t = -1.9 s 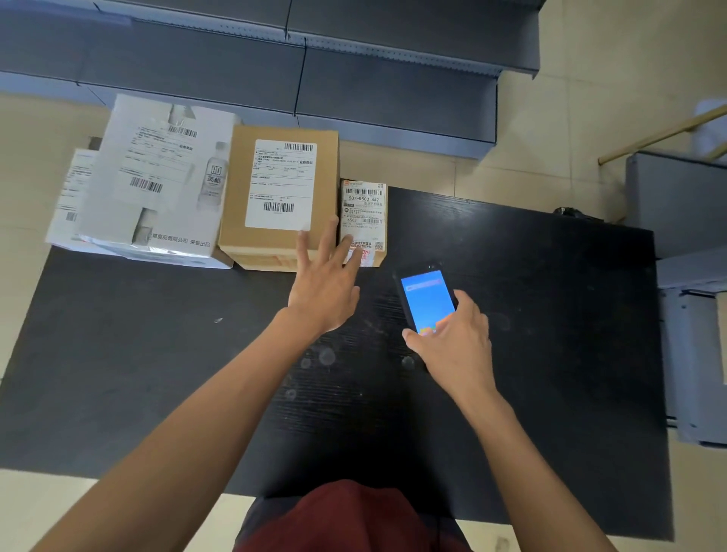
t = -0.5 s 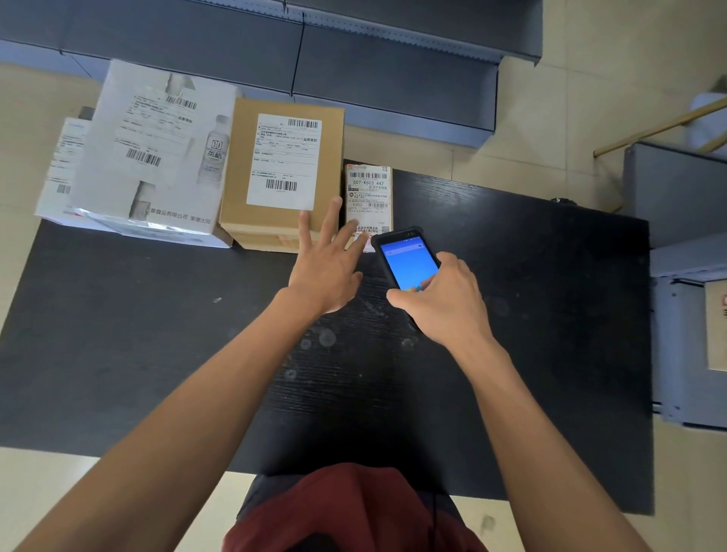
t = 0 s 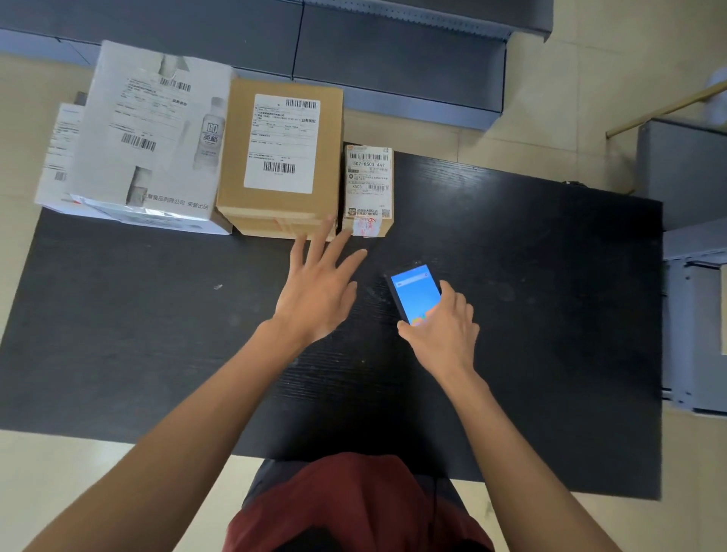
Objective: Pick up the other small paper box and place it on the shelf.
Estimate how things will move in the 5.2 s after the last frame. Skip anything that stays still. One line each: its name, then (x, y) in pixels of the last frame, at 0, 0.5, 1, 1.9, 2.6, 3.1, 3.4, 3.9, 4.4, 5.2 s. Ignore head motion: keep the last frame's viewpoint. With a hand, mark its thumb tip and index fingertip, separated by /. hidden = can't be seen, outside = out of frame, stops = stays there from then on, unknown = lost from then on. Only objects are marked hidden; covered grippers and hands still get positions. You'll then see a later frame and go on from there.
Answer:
black handheld scanner phone: (418, 300) (398, 315) (401, 316) (401, 316) (401, 316) (401, 316) (401, 316) hidden hidden hidden
small paper box with red-and-white tape: (368, 189) (368, 189) (368, 189) (402, 230) (672, 426) outside outside outside outside outside
left hand: (351, 283)/(358, 251) (343, 307)/(344, 276) (348, 269)/(346, 237) (348, 271)/(359, 247) (588, 413)/(611, 392) outside outside outside outside outside
right hand: (401, 322)/(444, 283) (386, 343)/(422, 304) (381, 252)/(395, 209) (406, 279)/(412, 230) (624, 469)/(697, 446) outside outside outside outside outside

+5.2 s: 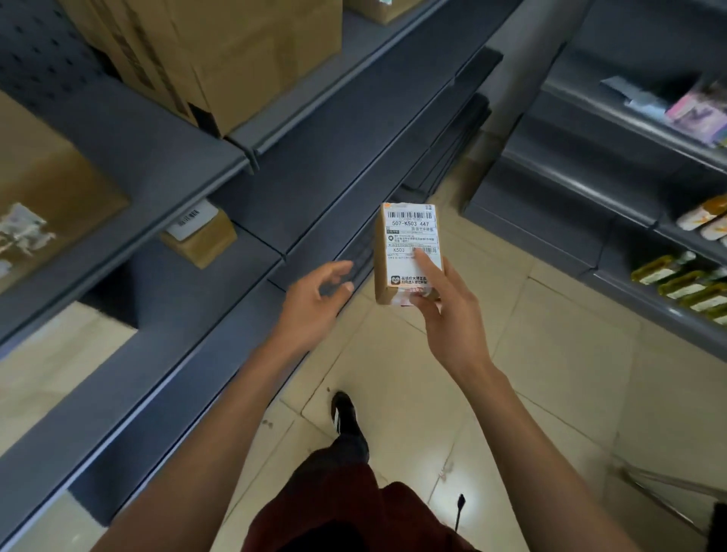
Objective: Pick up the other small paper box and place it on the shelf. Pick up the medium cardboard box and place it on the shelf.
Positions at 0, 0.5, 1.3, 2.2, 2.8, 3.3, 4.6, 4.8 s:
small paper box with red-and-white tape: (408, 252) (367, 184) (334, 172) (292, 182) (255, 173) (244, 167) (275, 187) (275, 187)
left hand: (349, 285)/(353, 265) (324, 219)/(324, 203) (338, 214)/(331, 202) (308, 229)/(304, 216) (280, 218)/(270, 203) (275, 216)/(264, 202) (193, 489)/(129, 504) outside
right hand: (418, 298)/(417, 252) (387, 220)/(376, 180) (360, 189)/(333, 170) (309, 200)/(291, 175) (270, 185)/(260, 159) (258, 179)/(251, 146) (207, 377)/(158, 370) (180, 494)/(117, 494)

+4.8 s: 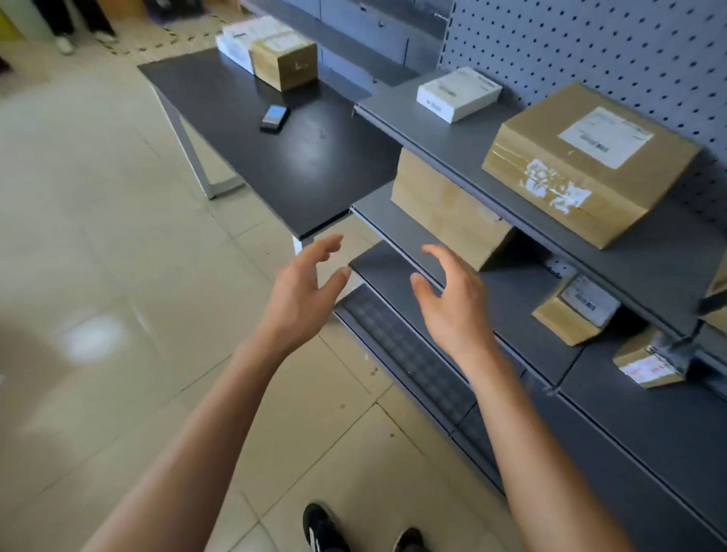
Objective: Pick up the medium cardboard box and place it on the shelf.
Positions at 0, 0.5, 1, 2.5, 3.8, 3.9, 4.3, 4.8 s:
left hand: (344, 267)/(341, 237) (260, 211)/(257, 184) (224, 146)/(214, 123) (163, 34)/(164, 24) (237, 45)/(246, 43) (242, 53)/(251, 53) (252, 71)/(261, 73) (246, 66)/(256, 69)
right hand: (416, 274)/(423, 247) (335, 204)/(339, 179) (273, 144)/(276, 118) (203, 42)/(206, 34) (264, 86)/(277, 87) (265, 97)/(281, 97) (261, 118)/(289, 119) (261, 116)/(291, 116)

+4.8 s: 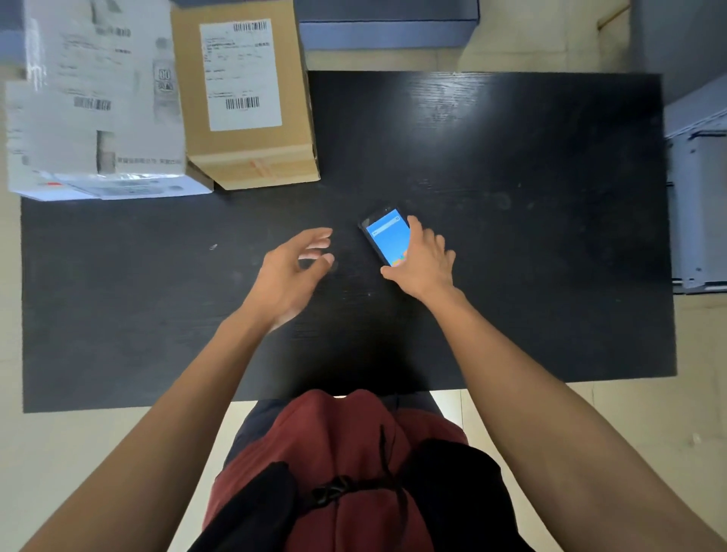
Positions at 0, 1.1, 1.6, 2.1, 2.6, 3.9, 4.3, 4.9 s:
black handheld scanner phone: (392, 240) (281, 171) (275, 185) (292, 201) (287, 254) (294, 257) stops
medium brown cardboard box with white label: (245, 91) (245, 91) (245, 91) (245, 91) (245, 91) (253, 94) (279, 83) (491, 199)
left hand: (327, 255)/(330, 232) (207, 173)/(208, 151) (212, 184)/(213, 157) (216, 191)/(210, 153) (190, 196)/(188, 160) (204, 164)/(187, 107) (218, 164)/(196, 89) (412, 267)/(434, 194)
right hand: (381, 273)/(412, 221) (251, 192)/(305, 150) (249, 212)/(296, 179) (264, 224)/(322, 175) (271, 282)/(315, 233) (274, 171)/(296, 105) (283, 180)/(318, 120) (457, 293)/(537, 267)

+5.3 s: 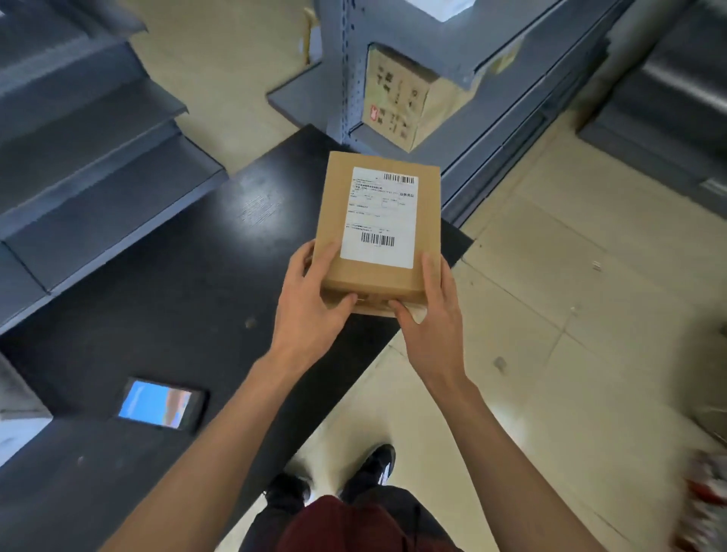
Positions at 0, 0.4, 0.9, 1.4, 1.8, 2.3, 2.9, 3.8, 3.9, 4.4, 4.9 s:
medium brown cardboard box with white label: (379, 229) (548, 218) (637, 137) outside outside outside outside outside outside outside outside
left hand: (353, 298)/(338, 241) (487, 280)/(490, 221) (573, 200)/(579, 143) (666, 146)/(687, 91) outside outside outside outside outside (674, 1)/outside (644, 3)/outside
right hand: (394, 302)/(431, 251) (531, 294)/(583, 252) (605, 214)/(660, 177) (691, 170)/outside outside outside outside outside outside (690, 0)/outside outside

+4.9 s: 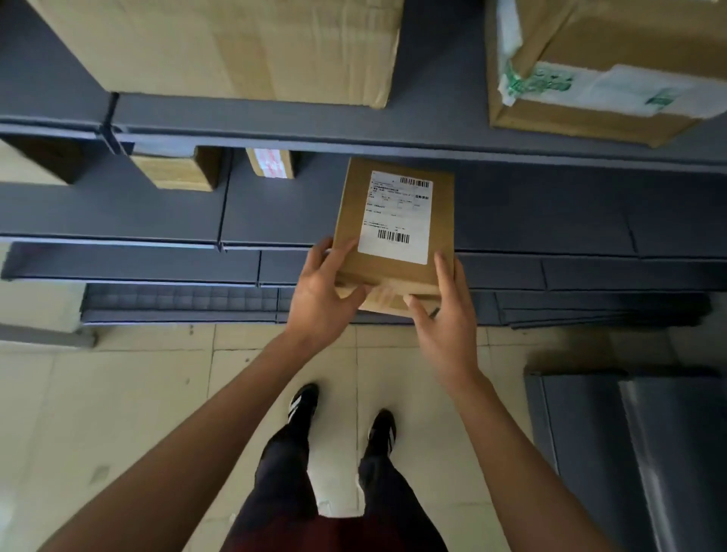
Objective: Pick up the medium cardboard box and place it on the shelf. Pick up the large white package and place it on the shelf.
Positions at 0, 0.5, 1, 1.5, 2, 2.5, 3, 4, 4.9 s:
medium brown cardboard box with white label: (395, 231) (384, 216) (387, 179) (385, 144) (384, 135) (383, 165) (383, 165) (383, 165) hidden
left hand: (368, 286)/(355, 240) (360, 269)/(346, 230) (359, 233)/(348, 195) (363, 194)/(351, 155) (364, 185)/(352, 146) (347, 219)/(331, 184) (216, 278)/(195, 244) outside outside
right hand: (410, 295)/(443, 253) (397, 274)/(425, 236) (398, 237)/(418, 208) (402, 196)/(422, 168) (407, 193)/(428, 159) (418, 232)/(422, 211) (278, 263)/(272, 231) outside outside

